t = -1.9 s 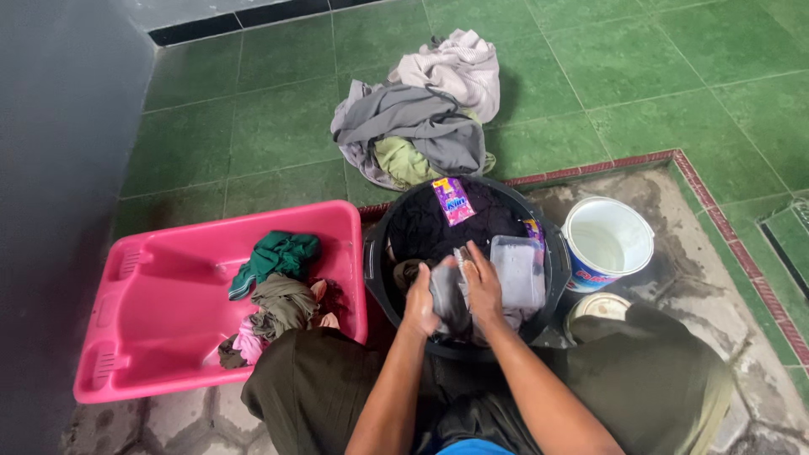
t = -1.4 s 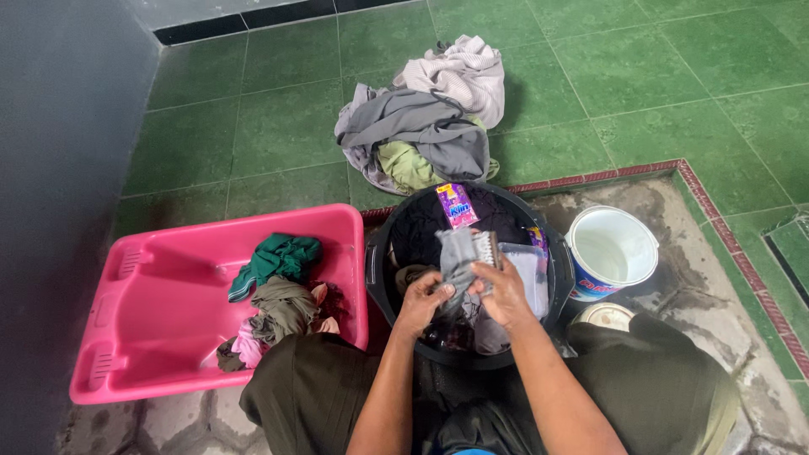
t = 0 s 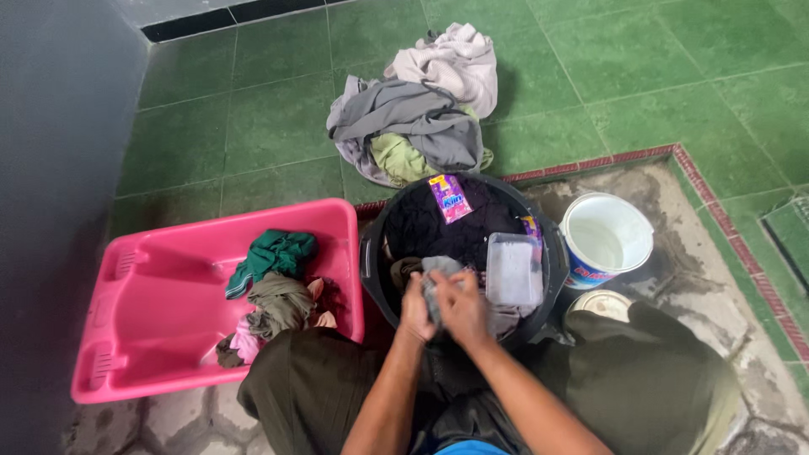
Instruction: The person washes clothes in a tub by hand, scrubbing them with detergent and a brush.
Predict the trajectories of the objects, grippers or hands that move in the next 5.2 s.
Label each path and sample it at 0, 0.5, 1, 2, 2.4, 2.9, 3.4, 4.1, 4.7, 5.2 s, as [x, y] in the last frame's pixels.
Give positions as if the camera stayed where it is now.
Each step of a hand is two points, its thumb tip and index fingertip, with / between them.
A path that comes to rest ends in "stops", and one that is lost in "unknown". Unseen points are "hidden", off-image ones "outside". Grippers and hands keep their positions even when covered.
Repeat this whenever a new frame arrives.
small grey cloth: [437, 281] [441, 277] [440, 270] [437, 273] [439, 273] [430, 277] [437, 253] [431, 287] [424, 294] [427, 266]
left hand: [418, 271]/[444, 271] [427, 270]/[441, 266] [425, 271]/[436, 269] [433, 280]/[439, 269] [437, 284]/[441, 268] [417, 270]/[421, 260] [425, 279]/[433, 277] [419, 279]/[424, 279] [407, 270]/[416, 279] [400, 257]/[427, 254]
right hand: [441, 289]/[437, 273] [442, 276]/[441, 256] [439, 291]/[437, 267] [445, 285]/[444, 264] [447, 282]/[443, 261] [456, 280]/[463, 249] [443, 251]/[440, 223] [431, 289]/[430, 283] [436, 259]/[435, 262] [417, 280]/[428, 243]

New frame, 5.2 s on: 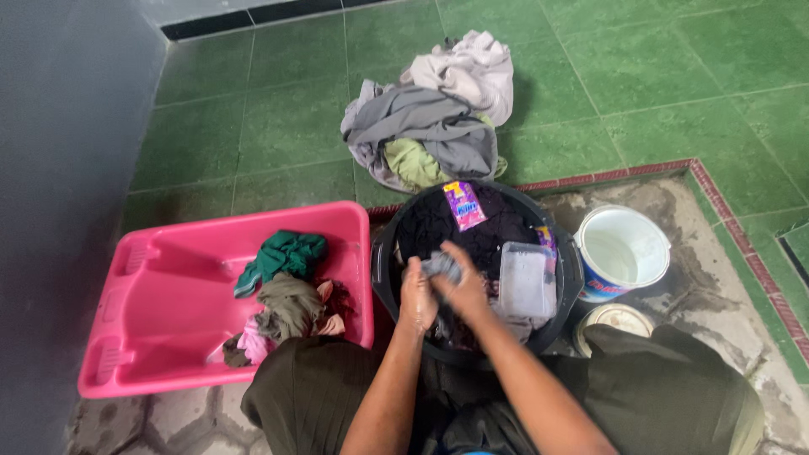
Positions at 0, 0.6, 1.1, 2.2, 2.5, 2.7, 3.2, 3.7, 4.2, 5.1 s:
small grey cloth: [440, 269] [438, 292] [441, 293] [443, 291] [448, 288] [453, 278] [454, 277] [433, 299] [441, 296] [460, 284]
left hand: [413, 259]/[440, 256] [429, 285]/[445, 290] [421, 271]/[437, 276] [432, 284]/[448, 290] [440, 278]/[449, 288] [453, 282]/[453, 288] [449, 281]/[449, 276] [433, 282]/[449, 284] [432, 280]/[444, 285] [452, 284]/[461, 293]
right hand: [430, 283]/[442, 246] [436, 278]/[445, 270] [455, 274]/[458, 266] [432, 299]/[433, 290] [463, 264]/[464, 265] [479, 255]/[467, 255] [461, 246]/[468, 252] [417, 307]/[415, 306] [437, 283]/[442, 285] [470, 244]/[464, 260]

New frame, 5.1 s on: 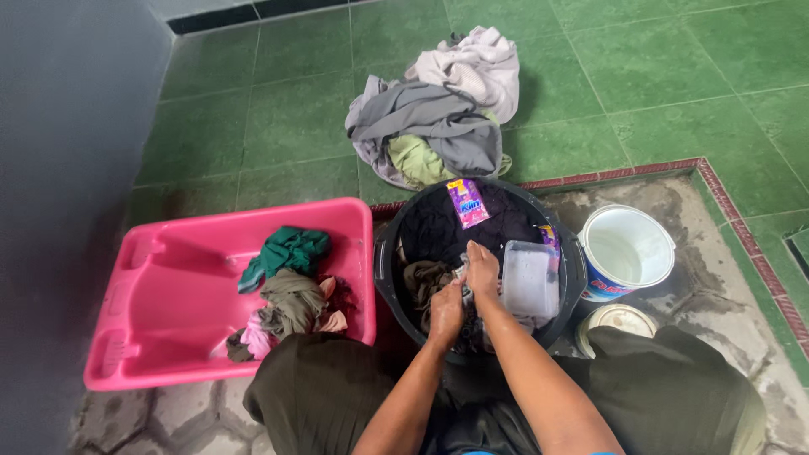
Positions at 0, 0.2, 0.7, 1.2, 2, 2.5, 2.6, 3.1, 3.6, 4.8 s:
small grey cloth: [463, 281] [446, 295] [452, 271] [441, 280] [451, 284] [454, 294] [451, 286] [435, 274] [459, 286] [441, 284]
left hand: [454, 281]/[463, 289] [434, 275]/[446, 287] [431, 261]/[447, 261] [433, 278]/[447, 282] [435, 266]/[448, 268] [445, 277]/[461, 282] [436, 274]/[452, 278] [432, 273]/[441, 285] [438, 272]/[447, 283] [421, 261]/[439, 264]
right hand: [473, 241]/[467, 257] [464, 255]/[460, 271] [441, 282]/[448, 249] [425, 301]/[427, 296] [439, 293]/[444, 242] [425, 291]/[425, 283] [416, 310]/[417, 306] [438, 289]/[437, 282] [473, 253]/[461, 255] [440, 303]/[459, 295]

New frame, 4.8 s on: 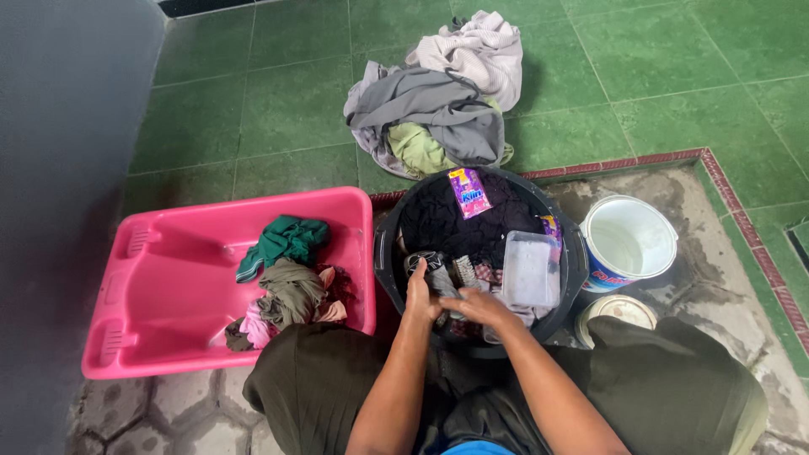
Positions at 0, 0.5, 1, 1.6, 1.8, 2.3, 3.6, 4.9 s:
small grey cloth: [441, 282] [439, 282] [438, 274] [432, 294] [444, 282] [453, 282] [445, 292] [460, 252]
left hand: [421, 259]/[439, 262] [430, 276]/[449, 282] [424, 273]/[432, 272] [447, 272]/[455, 288] [443, 279]/[452, 292] [436, 269]/[446, 270] [448, 277]/[462, 288] [462, 262]/[464, 263]
right hand: [440, 301]/[459, 293] [445, 273]/[450, 275] [456, 269]/[469, 251] [419, 299]/[424, 284] [432, 279]/[440, 295] [465, 264]/[471, 265] [439, 286]/[438, 272] [456, 223]/[452, 234]

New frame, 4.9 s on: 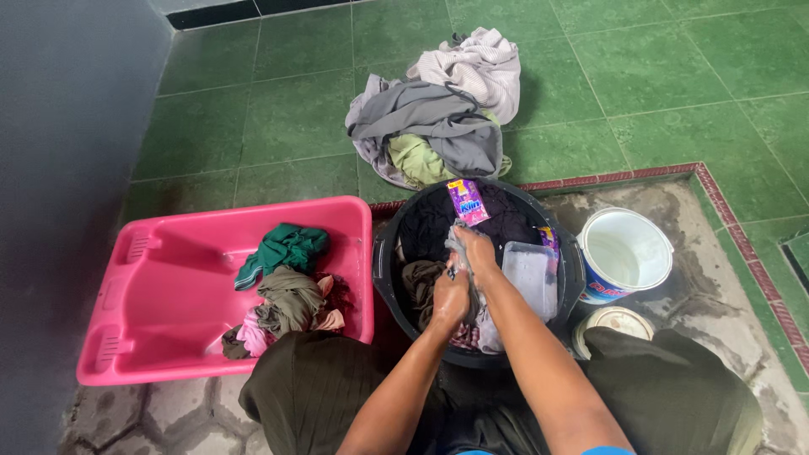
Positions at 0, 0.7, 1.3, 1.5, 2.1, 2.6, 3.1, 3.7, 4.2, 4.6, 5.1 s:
small grey cloth: [460, 257] [461, 251] [334, 244] [273, 258] [255, 331] stops
dark brown garment: [421, 282] [421, 282] [421, 282] [421, 282] [421, 282] [429, 283] [436, 285] [451, 293] [446, 283] [457, 292] [442, 289]
left hand: [462, 267]/[464, 267] [460, 271]/[453, 270] [340, 261]/[331, 257] [275, 271]/[263, 273] [281, 268]/[260, 280] [435, 256]/[413, 244] [447, 315]/[422, 288] [448, 293]/[439, 274] [422, 276]/[429, 274] [431, 272]/[436, 276] [430, 289]/[437, 290]
right hand: [456, 228]/[452, 238] [458, 240]/[466, 244] [341, 253]/[338, 239] [283, 256]/[278, 244] [305, 253]/[297, 254] [438, 247]/[431, 242] [456, 291]/[454, 270] [463, 311]/[470, 270] [437, 300]/[451, 276] [470, 266]/[475, 261] [457, 274]/[457, 276]

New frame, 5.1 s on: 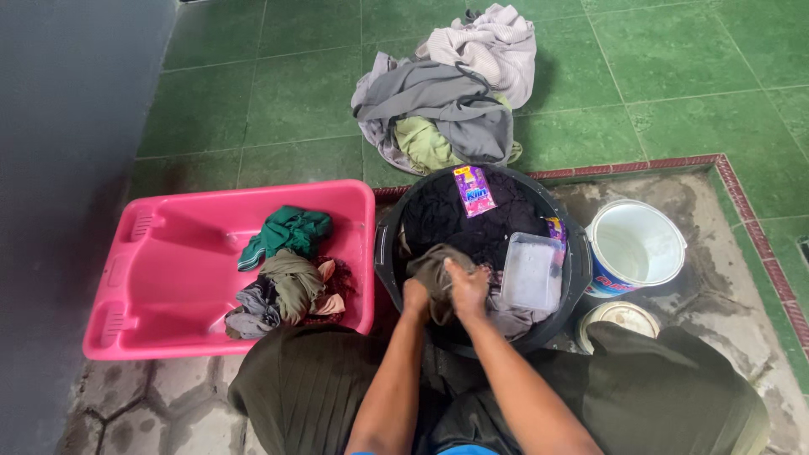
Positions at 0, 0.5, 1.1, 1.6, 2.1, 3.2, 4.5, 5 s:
scrub brush with white bristles: hidden hidden hidden hidden [491, 233] [535, 215] stops
dark brown garment: [439, 274] [426, 253] [432, 255] [436, 260] [435, 254] [434, 253] [443, 259] [450, 275]
left hand: [427, 273]/[435, 274] [387, 226]/[412, 227] [454, 291]/[431, 265] [433, 274]/[427, 275] [440, 255]/[430, 252] [408, 239]/[426, 237] [434, 282]/[408, 273] [423, 251]/[434, 248]
right hand: [454, 259]/[454, 261] [473, 267]/[473, 259] [459, 292]/[468, 280] [456, 287]/[473, 273] [501, 238]/[488, 245] [462, 273]/[461, 244] [448, 260]/[452, 248] [461, 245]/[479, 242]

